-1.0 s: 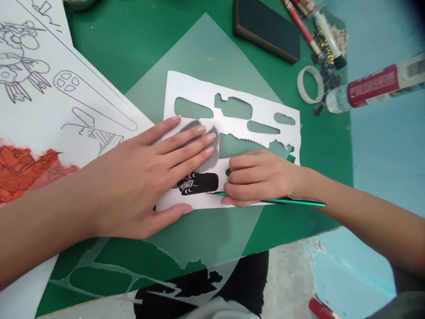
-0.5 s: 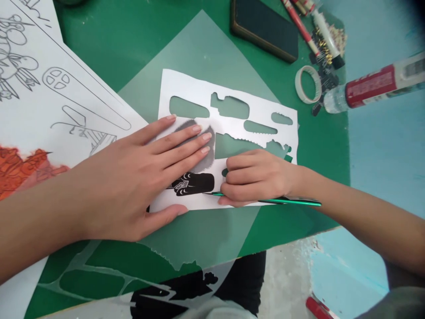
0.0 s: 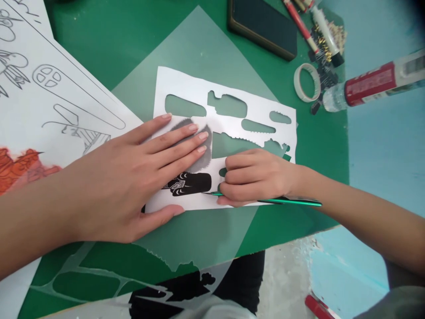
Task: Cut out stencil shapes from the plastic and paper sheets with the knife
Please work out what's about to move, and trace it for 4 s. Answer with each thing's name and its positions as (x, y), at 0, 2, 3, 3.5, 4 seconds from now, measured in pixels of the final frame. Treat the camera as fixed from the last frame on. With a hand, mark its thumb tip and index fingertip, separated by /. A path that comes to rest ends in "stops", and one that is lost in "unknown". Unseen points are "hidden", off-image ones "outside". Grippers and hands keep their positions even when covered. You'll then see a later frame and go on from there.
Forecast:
green craft knife: (268, 200) hidden (285, 202) (286, 218) (294, 221)
white paper stencil sheet with cutouts: (223, 141) (226, 149) (200, 148) (207, 147) (211, 145)
translucent plastic sheet: (196, 144) (191, 154) (186, 136) (191, 125) (191, 122)
left hand: (184, 206)/(215, 148) (182, 201)/(213, 149) (202, 191)/(231, 167) (214, 206)/(244, 170) (224, 205)/(246, 170)

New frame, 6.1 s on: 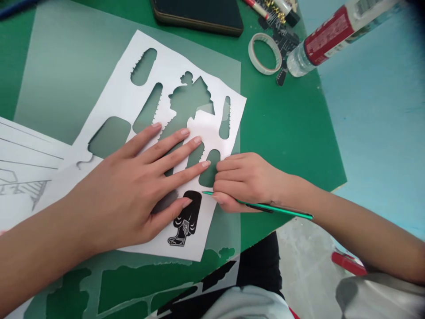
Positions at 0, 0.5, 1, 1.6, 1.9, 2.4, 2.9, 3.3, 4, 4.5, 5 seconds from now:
green craft knife: (258, 206) (258, 207) (260, 209) (261, 214) (261, 215) (262, 222) (257, 234) (253, 244) (250, 254) (249, 257) (245, 268)
right hand: (208, 194)/(224, 197) (211, 195)/(226, 199) (213, 195)/(227, 200) (214, 194)/(227, 204) (214, 195)/(227, 205) (217, 197)/(227, 208) (218, 198)/(230, 220) (218, 202)/(227, 227) (220, 207)/(226, 238) (221, 208)/(226, 240) (222, 211)/(221, 245)

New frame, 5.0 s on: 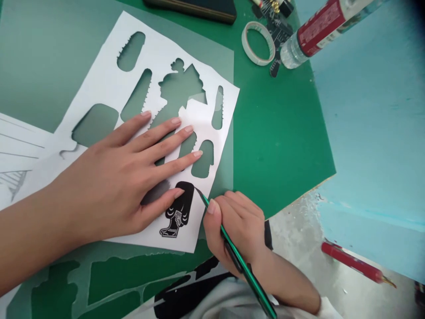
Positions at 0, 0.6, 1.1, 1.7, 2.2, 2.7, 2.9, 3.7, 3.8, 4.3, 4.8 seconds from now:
green craft knife: (237, 254) (236, 258) (233, 260) (277, 236) (279, 102) (209, 115) (228, 110) (218, 128) stops
left hand: (184, 191)/(203, 155) (181, 189)/(205, 154) (186, 191)/(202, 154) (185, 195)/(204, 154) (190, 198)/(198, 137) (192, 200)/(200, 131) (191, 201)/(199, 133) (191, 202)/(198, 138) (191, 201)/(198, 137) (188, 202)/(201, 135) (188, 204)/(198, 135)
right hand: (214, 201)/(213, 234) (214, 202)/(211, 234) (213, 204)/(211, 237) (239, 190)/(243, 222) (179, 139)/(180, 150) (171, 163)/(191, 164) (173, 180)/(185, 166) (169, 190)/(187, 196) (170, 187)/(186, 196) (171, 190)/(182, 193) (171, 193)/(182, 194)

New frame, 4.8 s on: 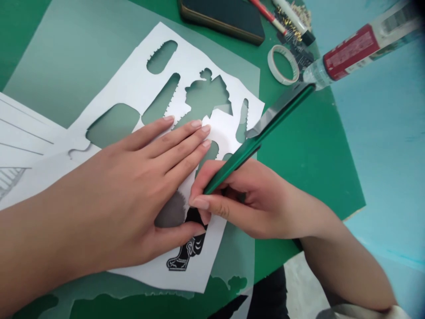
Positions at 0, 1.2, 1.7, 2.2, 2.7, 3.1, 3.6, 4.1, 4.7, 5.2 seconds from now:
green craft knife: (254, 144) (254, 145) (253, 140) (255, 141) (257, 141) (258, 139) (258, 139) (257, 138) (263, 140) (265, 140)
right hand: (187, 214)/(200, 216) (184, 222)/(200, 217) (186, 210)/(208, 220) (182, 214)/(205, 215) (185, 213)/(202, 212) (184, 211)/(203, 213) (184, 209)/(204, 208) (187, 211)/(206, 207) (183, 211)/(206, 202) (182, 211)/(208, 202)

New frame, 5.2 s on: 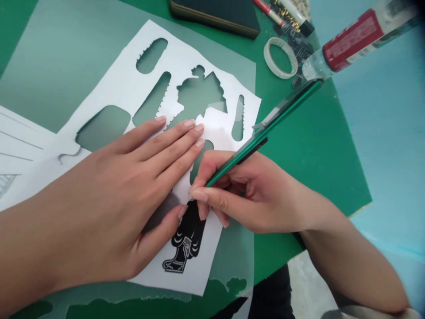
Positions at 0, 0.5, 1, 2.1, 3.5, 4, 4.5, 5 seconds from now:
green craft knife: (259, 137) (259, 138) (262, 139) (260, 136) (285, 166) (283, 166) (280, 161) (284, 165)
left hand: (186, 211)/(210, 147) (184, 208)/(220, 147) (188, 209)/(212, 147) (188, 211)/(212, 148) (196, 224)/(219, 148) (194, 221)/(218, 150) (191, 222)/(216, 150) (192, 219)/(223, 150)
right hand: (174, 215)/(203, 204) (175, 219)/(203, 201) (176, 220)/(204, 200) (176, 215)/(203, 197) (199, 216)/(206, 211) (199, 216)/(207, 215) (199, 213)/(210, 213) (197, 216)/(210, 213)

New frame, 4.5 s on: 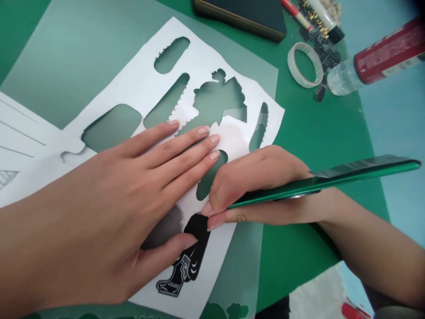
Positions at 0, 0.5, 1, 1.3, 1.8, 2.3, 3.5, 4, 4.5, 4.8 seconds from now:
green craft knife: (307, 186) (311, 190) (311, 191) (312, 193) (311, 195) (312, 195) (313, 204) (313, 204) (313, 207) (314, 207)
left hand: (193, 235)/(228, 161) (195, 232)/(237, 162) (197, 235)/(232, 159) (196, 239)/(228, 162) stops

